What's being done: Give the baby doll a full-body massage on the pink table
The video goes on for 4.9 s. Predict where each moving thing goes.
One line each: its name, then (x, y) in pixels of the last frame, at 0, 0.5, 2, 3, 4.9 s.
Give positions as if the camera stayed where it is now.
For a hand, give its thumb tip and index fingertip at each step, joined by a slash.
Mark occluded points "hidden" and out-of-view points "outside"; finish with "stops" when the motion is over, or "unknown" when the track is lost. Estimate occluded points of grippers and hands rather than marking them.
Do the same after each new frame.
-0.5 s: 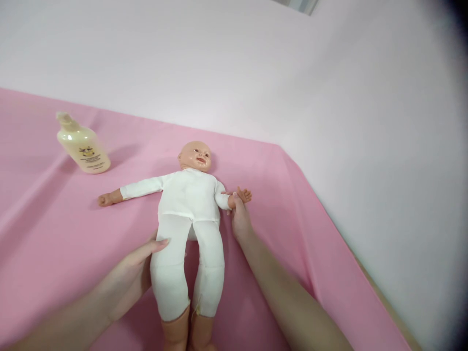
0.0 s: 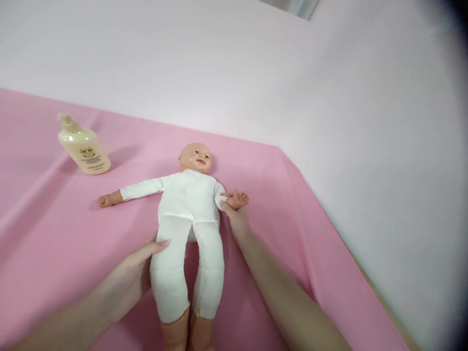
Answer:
left hand: (173, 237)/(180, 229) (174, 238)/(182, 229) (175, 232)/(193, 252) (177, 251)/(197, 266) (180, 256)/(200, 266)

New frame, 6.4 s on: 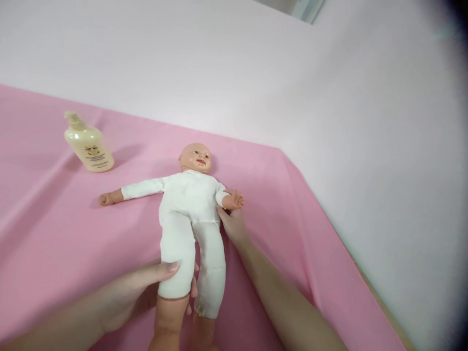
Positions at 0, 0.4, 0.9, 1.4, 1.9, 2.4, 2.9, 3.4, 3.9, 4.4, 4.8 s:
left hand: (184, 259)/(196, 282) (183, 261)/(195, 282) (185, 263)/(197, 278) (185, 264)/(197, 279) (184, 263)/(196, 279) (185, 264)/(195, 280) (187, 267)/(197, 279) (188, 268)/(198, 277) (187, 268)/(197, 276) stops

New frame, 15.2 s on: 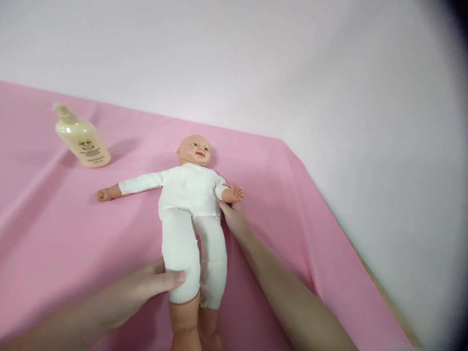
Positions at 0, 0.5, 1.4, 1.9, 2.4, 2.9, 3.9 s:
left hand: (191, 267)/(202, 264) (192, 269)/(203, 267) (190, 270)/(202, 267) (191, 269)/(200, 271) (190, 270)/(201, 273) (192, 269)/(202, 270) (187, 268)/(204, 281)

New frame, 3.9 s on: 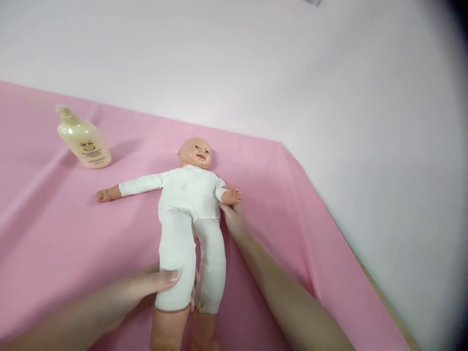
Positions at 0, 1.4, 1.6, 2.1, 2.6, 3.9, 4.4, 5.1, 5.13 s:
left hand: (184, 270)/(201, 283) (186, 269)/(198, 277) (186, 269)/(199, 274) (188, 269)/(199, 277) (188, 271)/(200, 279) (189, 273)/(201, 263) (189, 271)/(201, 257) stops

